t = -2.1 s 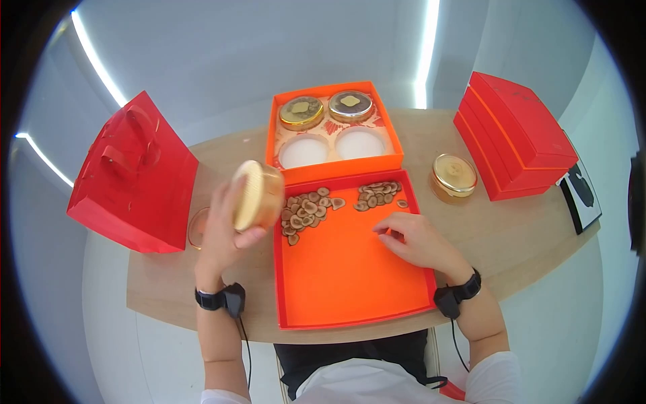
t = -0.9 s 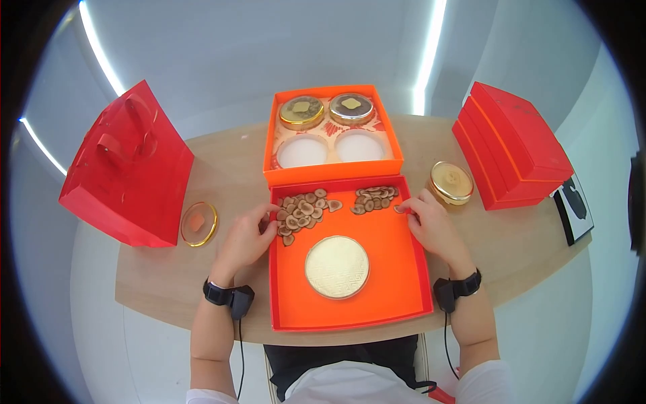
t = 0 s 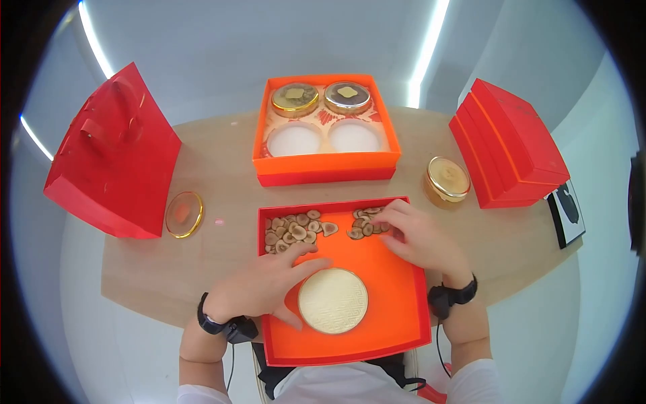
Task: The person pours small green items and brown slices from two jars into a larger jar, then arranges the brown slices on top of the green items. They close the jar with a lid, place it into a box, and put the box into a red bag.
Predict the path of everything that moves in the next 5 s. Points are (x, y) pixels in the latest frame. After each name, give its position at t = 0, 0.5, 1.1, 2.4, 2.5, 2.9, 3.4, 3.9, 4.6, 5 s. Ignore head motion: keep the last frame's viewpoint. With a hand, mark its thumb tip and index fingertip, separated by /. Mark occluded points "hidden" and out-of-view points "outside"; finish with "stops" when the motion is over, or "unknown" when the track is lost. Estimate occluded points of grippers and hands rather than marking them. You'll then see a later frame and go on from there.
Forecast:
brown slice: hidden (370, 238) (368, 273) (360, 280) stops
brown slice: hidden hidden hidden hidden hidden (365, 241) (378, 260) (358, 289) stops
brown slice: hidden hidden hidden hidden hidden hidden hidden (321, 257) (331, 288) (331, 288)
left hand: (299, 323)/(320, 263) (310, 260)/(310, 235) (296, 255)/(297, 244) (322, 291)/(331, 276) (321, 286)/(330, 271) (294, 250)/(301, 234) (293, 236)/(298, 229) (308, 264)/(317, 257) (306, 255)/(308, 239) (304, 250)/(306, 239)
right hand: (386, 239)/(377, 224) (375, 243)/(371, 233) (376, 276)/(373, 267) (379, 254)/(368, 238) (380, 251)/(370, 237) (376, 248)/(373, 239) (378, 261)/(378, 255) (374, 274)/(374, 267) (385, 236)/(386, 229) (382, 241)/(381, 235)

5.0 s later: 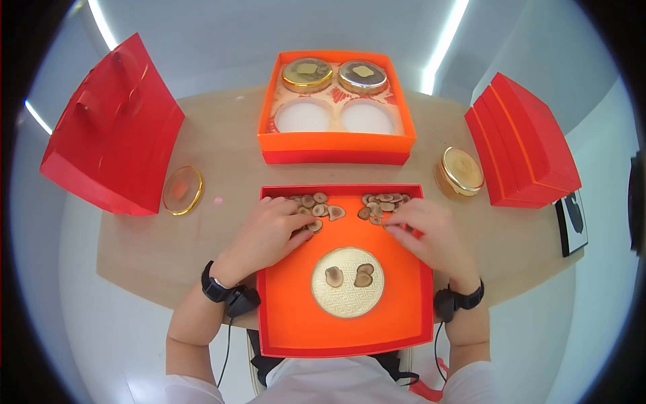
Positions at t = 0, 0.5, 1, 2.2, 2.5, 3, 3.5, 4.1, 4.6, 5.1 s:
brown slice: (385, 222) (362, 278) (357, 286) stops
brown slice: hidden (316, 229) (332, 287) (328, 296) stops
brown slice: hidden hidden hidden hidden (392, 220) (362, 300) stops
brown slice: hidden hidden hidden hidden hidden (295, 217) (282, 172) (315, 237) (335, 281) (336, 281)
left hand: (308, 234)/(311, 223) (303, 235)/(307, 227) (320, 289)/(329, 284) (293, 234)/(294, 219) (294, 238)/(295, 226) (291, 221)/(290, 217) (272, 167)/(277, 173) (312, 232)/(313, 231) (335, 288)/(339, 275) (292, 242)/(296, 225)
right hand: (392, 231)/(392, 225) (371, 288)/(369, 280) (402, 228)/(400, 216) (393, 229)/(397, 224) (396, 223)/(399, 217) (368, 273)/(372, 265) (369, 261)/(371, 254) (402, 219)/(402, 212) (401, 228)/(399, 220) (401, 228)/(401, 222)

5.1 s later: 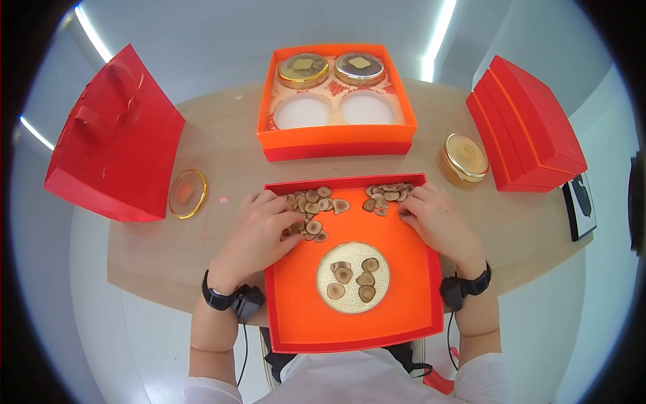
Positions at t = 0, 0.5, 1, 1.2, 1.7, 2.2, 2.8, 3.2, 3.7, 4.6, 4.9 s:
brown slice: hidden (404, 222) (372, 271) (373, 271) (373, 271) (373, 271) (373, 271) (373, 271) hidden hidden hidden
brown slice: hidden hidden hidden hidden hidden hidden hidden (393, 208) (366, 270) stops
brown slice: hidden hidden hidden hidden hidden hidden hidden hidden hidden (386, 215) (386, 249)
left hand: (298, 238)/(301, 221) (300, 235)/(301, 223) (298, 233)/(299, 219) (296, 234)/(299, 220) (327, 281)/(338, 266) (324, 266)/(331, 248) (306, 237)/(303, 225) (309, 236)/(310, 225) (309, 231)/(310, 223) (333, 282)/(340, 271) (314, 244)/(318, 233)
right hand: (407, 218)/(406, 212) (407, 228)/(409, 224) (384, 280)/(383, 274) (401, 224)/(395, 211) (406, 209)/(399, 202) (405, 204)/(403, 201) (405, 208)/(403, 202) (402, 216)/(403, 210) (386, 277)/(383, 267) (399, 223)/(398, 215) (397, 248)/(394, 243)

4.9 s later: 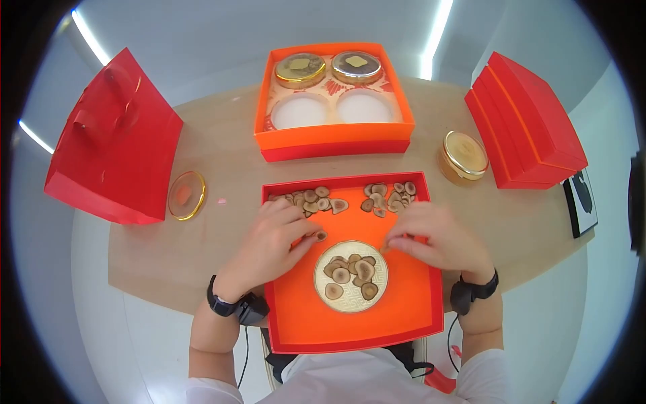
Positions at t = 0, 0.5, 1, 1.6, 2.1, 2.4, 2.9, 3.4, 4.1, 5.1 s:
brown slice: (385, 248) (373, 275) (373, 275) (373, 275) (373, 275) (373, 275) (373, 275) hidden hidden hidden
brown slice: (320, 236) (320, 238) (331, 266) hidden hidden hidden hidden hidden hidden hidden
brown slice: hidden hidden hidden (306, 230) (308, 230) (305, 236) (338, 273) (337, 273) (337, 273) hidden
left hand: (312, 244)/(317, 233) (313, 243)/(316, 235) (323, 271)/(327, 265) (292, 232)/(295, 221) (303, 235)/(305, 225) (303, 240)/(297, 234) (328, 278)/(332, 270) (319, 264)/(325, 253) (295, 227)/(295, 220) (312, 248)/(313, 238)
right hand: (395, 247)/(393, 243) (388, 243)/(385, 231) (394, 228)/(386, 209) (391, 224)/(395, 220) (383, 257)/(380, 246) (402, 216)/(399, 202) (404, 215)/(405, 209) (378, 280)/(381, 271) (397, 223)/(393, 206) (409, 203)/(401, 194)

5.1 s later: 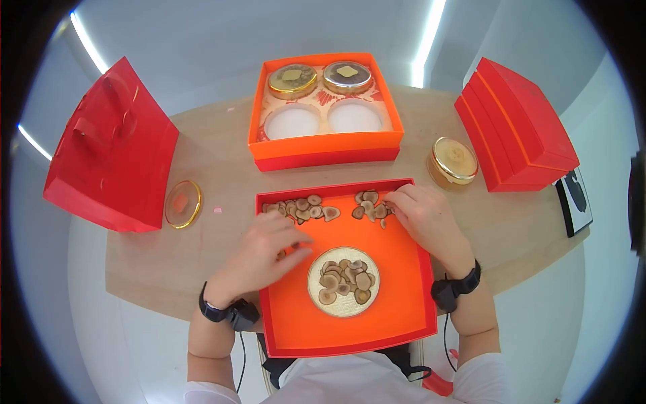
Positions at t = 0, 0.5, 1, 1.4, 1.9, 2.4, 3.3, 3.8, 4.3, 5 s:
brown slice: hidden (376, 254) (365, 273) (365, 273) (365, 273) hidden hidden hidden hidden hidden
brown slice: hidden hidden hidden hidden (379, 221) (362, 273) (366, 273) (366, 273) hidden hidden
brown slice: hidden hidden hidden hidden hidden hidden (312, 281) (300, 288) (311, 287) (326, 284)
left hand: (304, 254)/(305, 245) (277, 246)/(279, 233) (276, 241)/(270, 235) (316, 282)/(315, 276) (316, 269)/(315, 261) (278, 251)/(274, 237) (325, 289)/(323, 280) (292, 281)/(292, 268) (296, 284)/(292, 276) (310, 269)/(308, 259)
right hand: (399, 209)/(391, 200) (382, 250)/(374, 243) (389, 224)/(383, 212) (392, 222)/(387, 218) (389, 225)/(388, 221) (371, 284)/(368, 278) (382, 226)/(388, 221) (387, 210)/(392, 208) (383, 233)/(381, 222) (397, 227)/(393, 213)

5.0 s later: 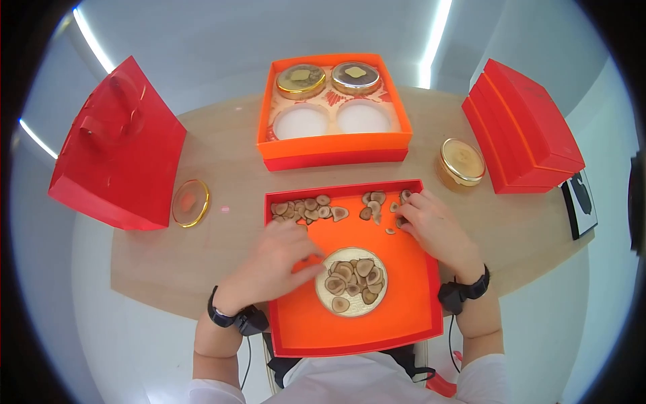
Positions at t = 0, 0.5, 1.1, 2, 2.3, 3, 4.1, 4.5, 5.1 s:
brown slice: hidden hidden hidden hidden hidden (380, 238) (358, 264) (358, 264) hidden
left hand: (318, 269)/(316, 259) (289, 252)/(287, 235) (289, 231)/(288, 229) (333, 287)/(331, 278) (310, 245)/(308, 233) (290, 247)/(289, 238) (287, 253)/(287, 244) (300, 259)/(298, 252) (332, 275)/(342, 255)
right hand: (404, 228)/(402, 214) (407, 231)/(404, 220) (376, 290)/(373, 281) (396, 229)/(390, 208) (390, 226)/(380, 210) (390, 240)/(388, 237) (392, 232)/(385, 219) (391, 223)/(393, 218) (373, 283)/(369, 275)

